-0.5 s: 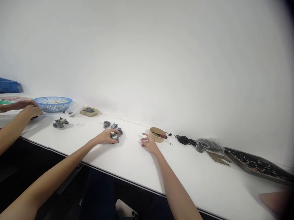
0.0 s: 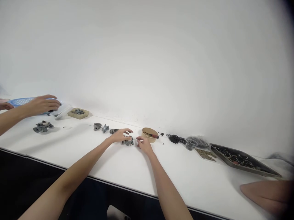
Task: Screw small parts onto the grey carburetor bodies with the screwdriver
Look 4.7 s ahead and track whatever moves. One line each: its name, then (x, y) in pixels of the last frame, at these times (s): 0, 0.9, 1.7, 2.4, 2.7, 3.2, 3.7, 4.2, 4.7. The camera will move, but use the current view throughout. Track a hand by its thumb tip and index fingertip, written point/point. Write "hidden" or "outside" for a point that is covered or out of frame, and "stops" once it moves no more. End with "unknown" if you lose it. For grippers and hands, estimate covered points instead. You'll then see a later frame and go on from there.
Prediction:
grey carburetor float bowl cover: (113, 131) (124, 127) (128, 136) (131, 135) (129, 138) stops
left hand: (131, 138)/(133, 133) (123, 126)/(122, 126) (129, 130)/(131, 132) (129, 146)/(130, 133) (130, 146)/(130, 129) (133, 144)/(130, 135) (132, 145)/(133, 134) (131, 146)/(135, 135) (133, 146)/(135, 136)
right hand: (138, 140)/(136, 139) (136, 136)/(139, 127) (129, 143)/(129, 130) (130, 136)/(135, 135) (130, 137)/(133, 138) (148, 136)/(145, 137) (149, 136)/(147, 136) stops

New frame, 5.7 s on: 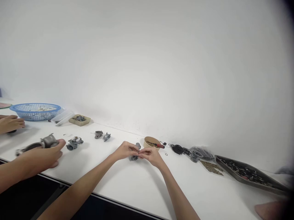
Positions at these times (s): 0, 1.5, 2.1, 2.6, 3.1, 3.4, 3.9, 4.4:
left hand: (138, 155)/(140, 153) (132, 149)/(132, 149) (133, 150)/(131, 151) (136, 159)/(135, 147) stops

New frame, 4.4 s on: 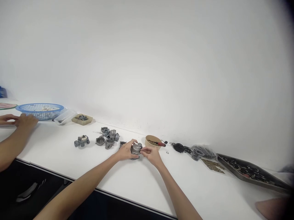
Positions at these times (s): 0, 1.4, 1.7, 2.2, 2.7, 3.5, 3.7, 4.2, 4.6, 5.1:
red and black screwdriver: (159, 144) (168, 143) (157, 148) (156, 148) (155, 149) (155, 149) (155, 150) stops
right hand: (141, 152)/(140, 151) (174, 141)/(173, 141) (162, 142)/(162, 143) (161, 143)/(160, 144) (160, 143)/(159, 144) (157, 145)/(156, 146) (155, 147)/(154, 143) (155, 149)/(154, 147) (155, 147)/(155, 147) (155, 148)/(156, 150)

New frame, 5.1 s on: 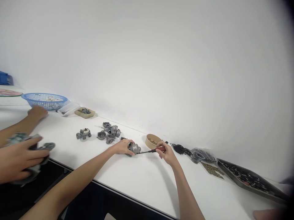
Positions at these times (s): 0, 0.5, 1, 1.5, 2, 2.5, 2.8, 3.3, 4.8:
right hand: (156, 147)/(157, 148) (157, 144)/(158, 149) (161, 142)/(160, 145) (159, 142)/(158, 146) (157, 145)/(158, 145) (158, 145)/(157, 145) (158, 145)/(157, 144) (158, 144)/(157, 145) (156, 146)/(156, 146)

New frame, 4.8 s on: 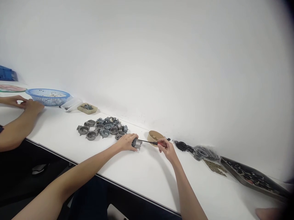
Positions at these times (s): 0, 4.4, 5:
grey carburetor body: (134, 143) (142, 148) (141, 149)
grey carburetor float bowl cover: (139, 144) (145, 145) (145, 146)
red and black screwdriver: (157, 143) (162, 140) (162, 140)
silver smartphone: (117, 213) (117, 213) (125, 215)
left hand: (136, 151)/(137, 139) (152, 219)/(153, 218) (123, 216)/(128, 213)
right hand: (158, 143)/(158, 143) (141, 151)/(142, 139) (141, 150)/(142, 140)

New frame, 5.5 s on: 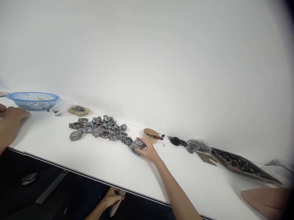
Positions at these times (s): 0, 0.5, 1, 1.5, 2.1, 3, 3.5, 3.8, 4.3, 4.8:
grey carburetor body: (136, 147) (136, 147) (136, 146) (136, 146) (136, 146) (146, 144) (181, 145) (184, 150) stops
grey carburetor float bowl cover: (140, 144) (140, 144) (140, 143) (140, 143) (140, 144) (150, 141) (185, 143) (188, 148) stops
silver smartphone: (121, 208) (118, 200) (117, 200) (117, 201) (118, 198) (125, 216) (125, 215) (124, 216) (123, 218) (123, 218)
right hand: (136, 149)/(136, 138) (136, 148)/(137, 138) (136, 148)/(137, 138) (136, 148)/(136, 138) (136, 148)/(137, 138) (146, 144)/(148, 135) (179, 142)/(187, 139) (181, 146)/(189, 146) (184, 150)/(188, 147) (189, 154)/(187, 147)

